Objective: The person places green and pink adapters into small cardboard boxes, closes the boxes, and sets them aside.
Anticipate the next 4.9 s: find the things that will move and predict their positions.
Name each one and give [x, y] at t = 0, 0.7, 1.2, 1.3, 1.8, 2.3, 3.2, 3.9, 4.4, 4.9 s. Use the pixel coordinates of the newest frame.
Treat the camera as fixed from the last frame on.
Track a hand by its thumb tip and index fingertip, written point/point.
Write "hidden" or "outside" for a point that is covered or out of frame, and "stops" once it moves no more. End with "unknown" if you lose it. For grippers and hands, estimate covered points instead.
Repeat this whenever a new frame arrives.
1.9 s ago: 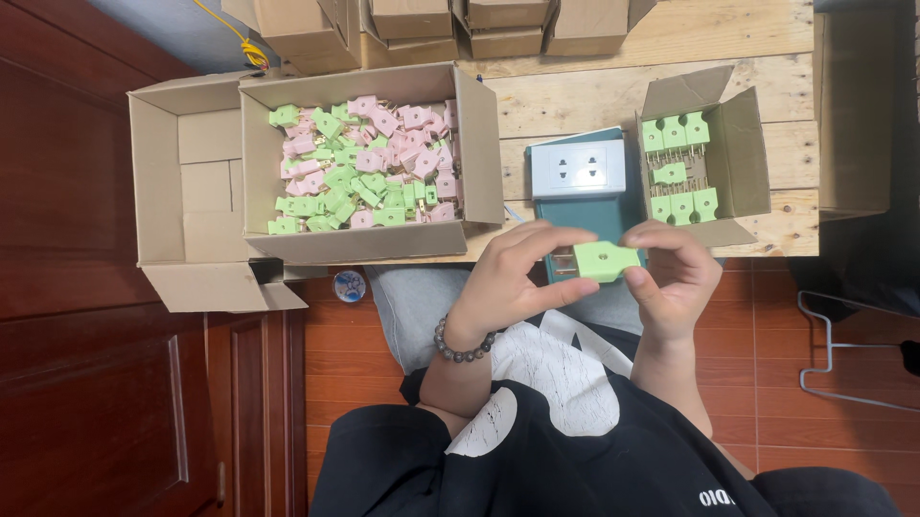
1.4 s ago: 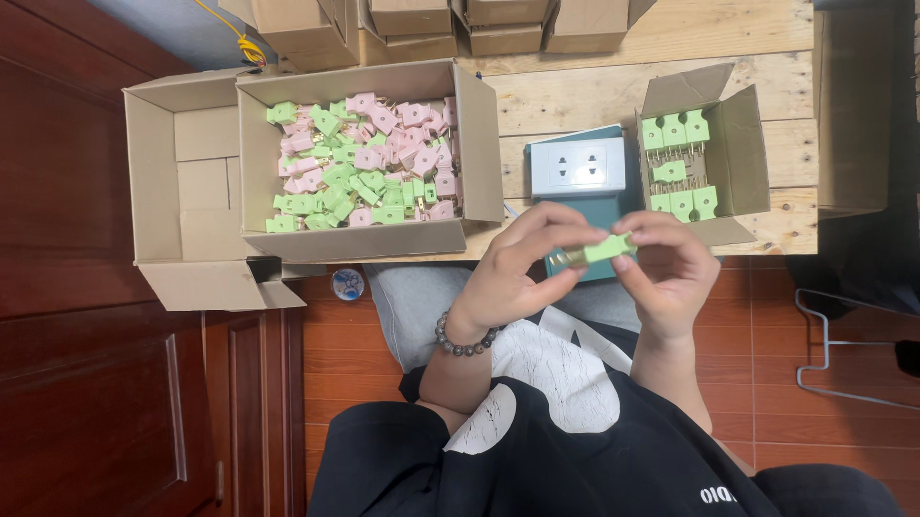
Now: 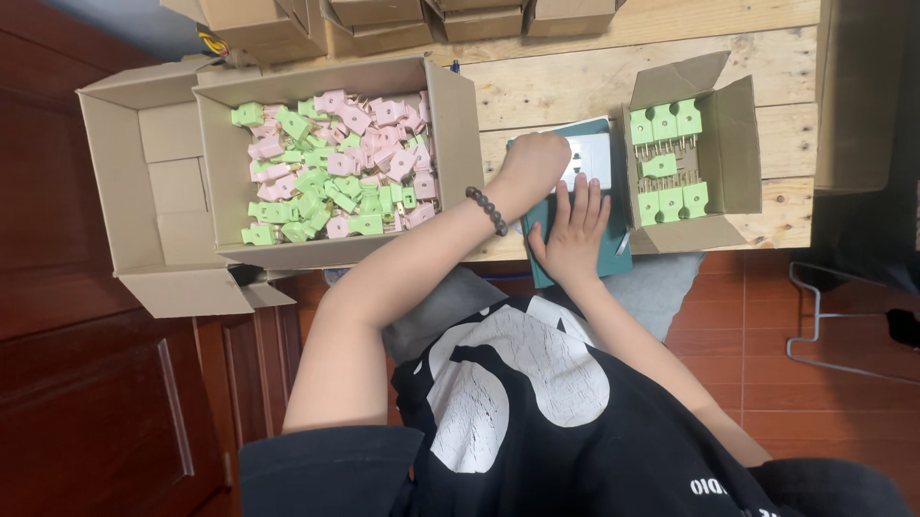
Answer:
green plug adapter: hidden hidden hidden hidden [576, 122] [573, 132] [569, 149] [582, 153] [590, 155] [558, 242]
left hand: [548, 160]/[549, 165] [573, 165]/[576, 163] [589, 164]/[591, 165] [580, 173]/[582, 158] [582, 142]/[584, 110] [540, 163]/[550, 166] [556, 161]/[569, 138] [607, 163]/[610, 164] [594, 169]/[595, 132] [561, 259]/[570, 220]
right hand: [538, 223]/[560, 182] [538, 224]/[563, 182] [537, 226]/[567, 191] [540, 224]/[566, 186] [539, 228]/[562, 190] [538, 225]/[561, 184] [539, 229]/[563, 188] [536, 229]/[569, 195] [541, 230]/[566, 189] [567, 266]/[581, 228]

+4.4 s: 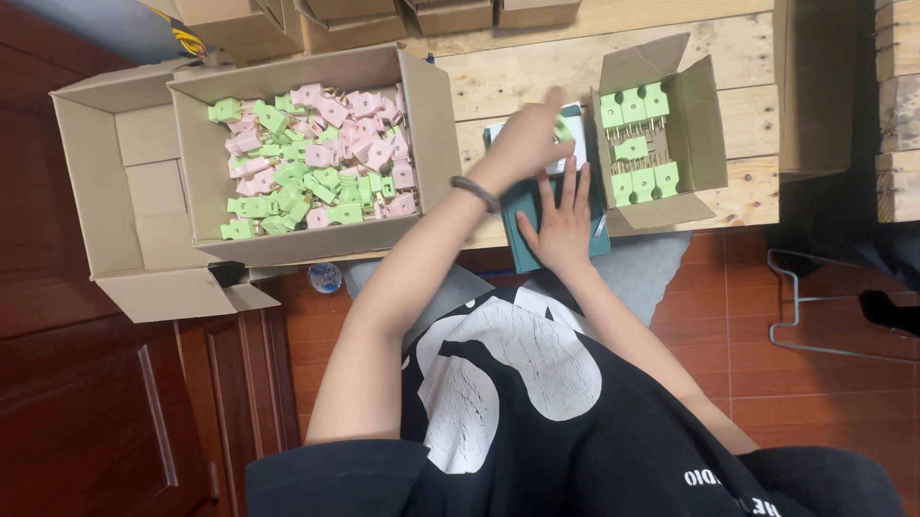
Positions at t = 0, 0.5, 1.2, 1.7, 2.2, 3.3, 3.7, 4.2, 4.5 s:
green plug adapter: [562, 131] [533, 214] [549, 248] hidden hidden hidden hidden hidden hidden
small cardboard box of green adapters: [655, 138] [655, 138] [655, 138] [655, 138] [653, 142] [637, 167] [545, 208] [537, 211] [537, 211]
white double socket: [543, 148] [543, 148] [543, 148] [543, 148] [540, 152] [500, 86] stops
left hand: [566, 145]/[565, 108] [535, 229]/[543, 191] [537, 271]/[538, 227] [374, 188]/[341, 160] [525, 190]/[533, 121] [531, 156]/[517, 120] [457, 230]/[450, 195] [458, 259]/[443, 217] [510, 294]/[485, 228]
right hand: [519, 210]/[541, 166] [543, 239]/[554, 200] [553, 261]/[561, 250] [589, 234]/[694, 227] [607, 207]/[730, 213] [642, 233]/[781, 200] [586, 264]/[661, 166] [585, 257]/[643, 182] [553, 267]/[575, 223]

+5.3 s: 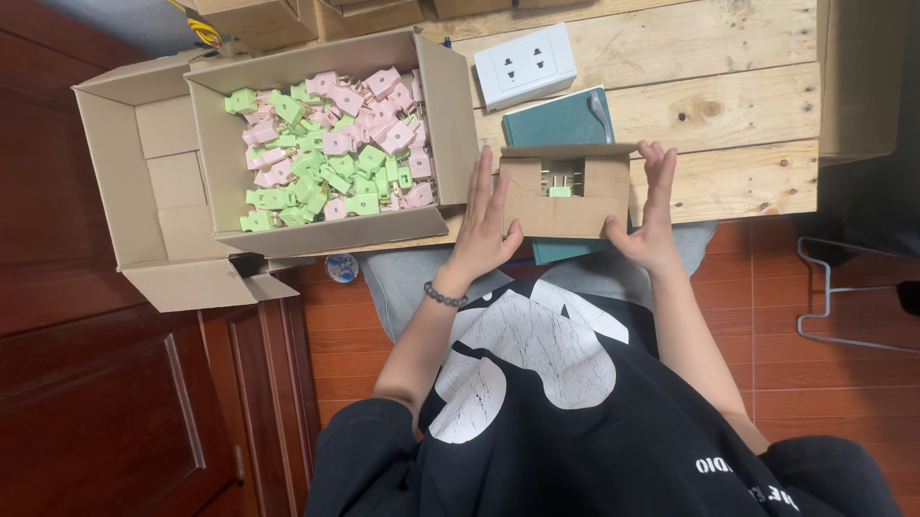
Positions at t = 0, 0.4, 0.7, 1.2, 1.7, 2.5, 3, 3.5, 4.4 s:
small cardboard box of green adapters: [565, 192] [564, 196] [563, 225] [579, 265] outside outside outside stops
small empty cardboard box: outside outside outside outside outside outside outside [664, 113] [604, 202]
left hand: [515, 215]/[512, 167] [531, 238]/[539, 205] [516, 245]/[540, 238] [506, 310]/[539, 275] [588, 206]/[587, 167] [586, 183]/[595, 174] [583, 182]/[590, 173] [567, 176]/[570, 167] [554, 194]/[547, 185]
right hand: [609, 212]/[674, 147] [610, 215]/[605, 195] [585, 281]/[603, 225] [631, 260]/[640, 239] outside outside outside [748, 99]/[752, 139] [627, 213]/[630, 191]

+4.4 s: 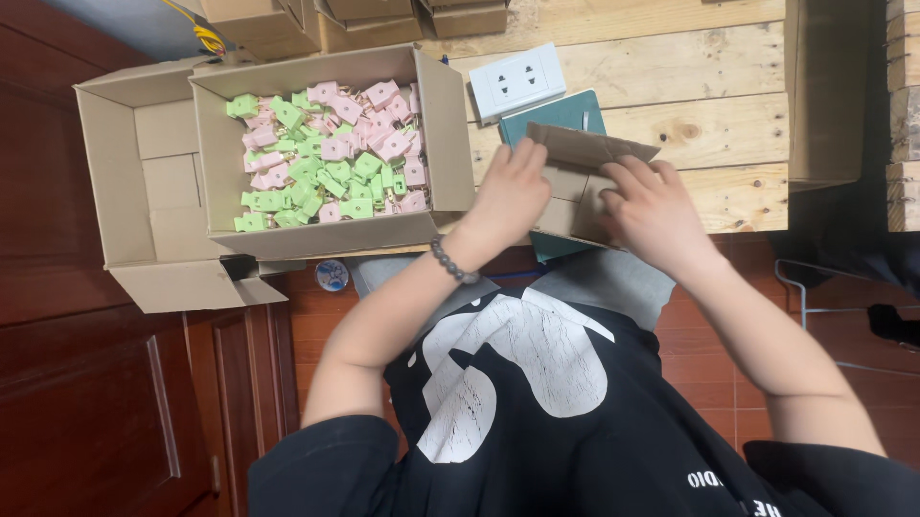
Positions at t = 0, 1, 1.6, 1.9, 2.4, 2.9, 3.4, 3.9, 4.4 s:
small empty cardboard box: [578, 190] [572, 192] [562, 176] stops
pink plug adapter: hidden hidden hidden hidden [471, 177] [575, 238] [568, 241] [573, 257] [565, 254]
left hand: [538, 199]/[532, 190] [516, 246]/[557, 169] [443, 154]/[441, 127] [395, 169]/[380, 157] [463, 198]/[454, 169] [552, 256]/[555, 227] [539, 246]/[546, 221] [551, 277]/[545, 243] [547, 263]/[549, 234]
right hand: [607, 218]/[609, 198] [605, 253]/[599, 170] [576, 265]/[608, 168] [574, 281]/[601, 210] [560, 263]/[581, 203] [583, 257]/[604, 207] [575, 265]/[601, 232] [593, 279]/[595, 240] [574, 275]/[597, 230]

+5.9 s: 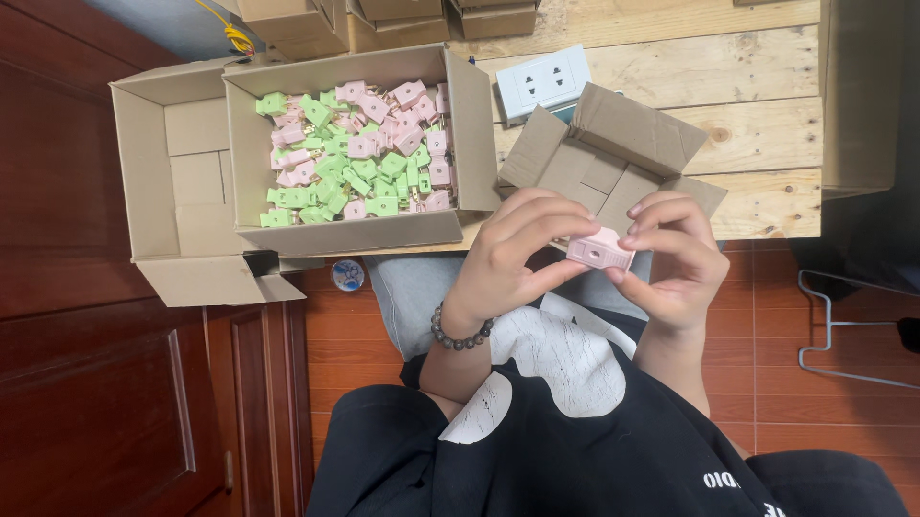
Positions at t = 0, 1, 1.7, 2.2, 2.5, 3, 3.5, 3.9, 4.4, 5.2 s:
pink plug adapter: [599, 251] [594, 263] [604, 234] [600, 237] [602, 240] [606, 238] [594, 235] [597, 239] [583, 216] [527, 71]
left hand: [592, 264]/[599, 227] [607, 281]/[609, 244] [587, 256]/[592, 210] [573, 242]/[587, 231] [587, 257]/[597, 232] [589, 255]/[595, 221] [589, 252]/[604, 211] [588, 258]/[605, 222] [563, 239]/[570, 198] [522, 80]/[510, 80]
right hand: [603, 267]/[624, 240] [579, 257]/[581, 218] [625, 249]/[636, 210] [614, 247]/[626, 227] [620, 232]/[610, 204] [630, 239]/[633, 206] [603, 264]/[626, 226] [584, 263]/[617, 220] [604, 236]/[605, 190] [618, 87]/[614, 45]

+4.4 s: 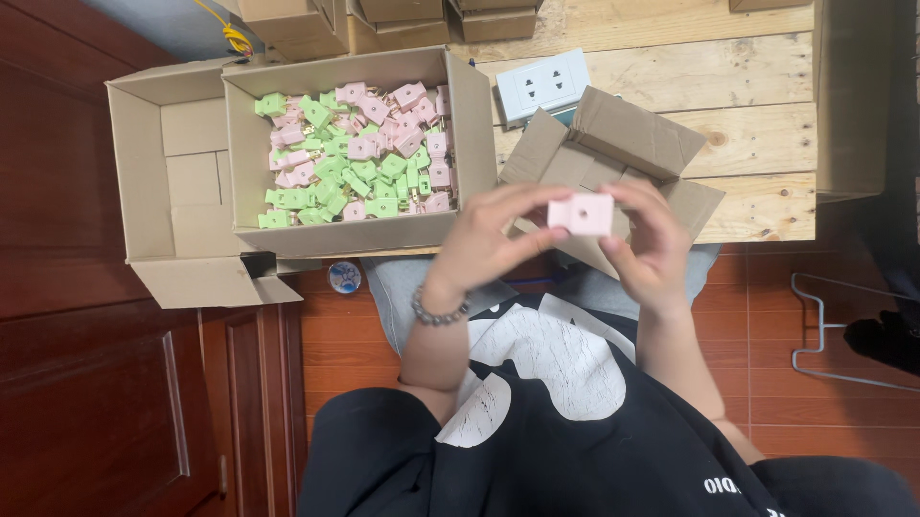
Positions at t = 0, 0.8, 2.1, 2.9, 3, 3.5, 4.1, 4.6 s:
white double socket: [543, 85] [543, 85] [548, 68] stops
pink plug adapter: [582, 214] [526, 71] [538, 36] [553, 32] [555, 32] [564, 30] hidden hidden
left hand: [563, 237]/[570, 196] [521, 80]/[508, 81] [553, 51]/[542, 20] [558, 65]/[563, 63] [556, 62]/[562, 63] [576, 48]/[568, 18] [561, 47]/[568, 60] [559, 54]/[563, 64]
right hand: [603, 234]/[604, 188] [616, 88]/[612, 47] [567, 92]/[580, 39] [569, 89]/[587, 42] [569, 89]/[588, 36] stops

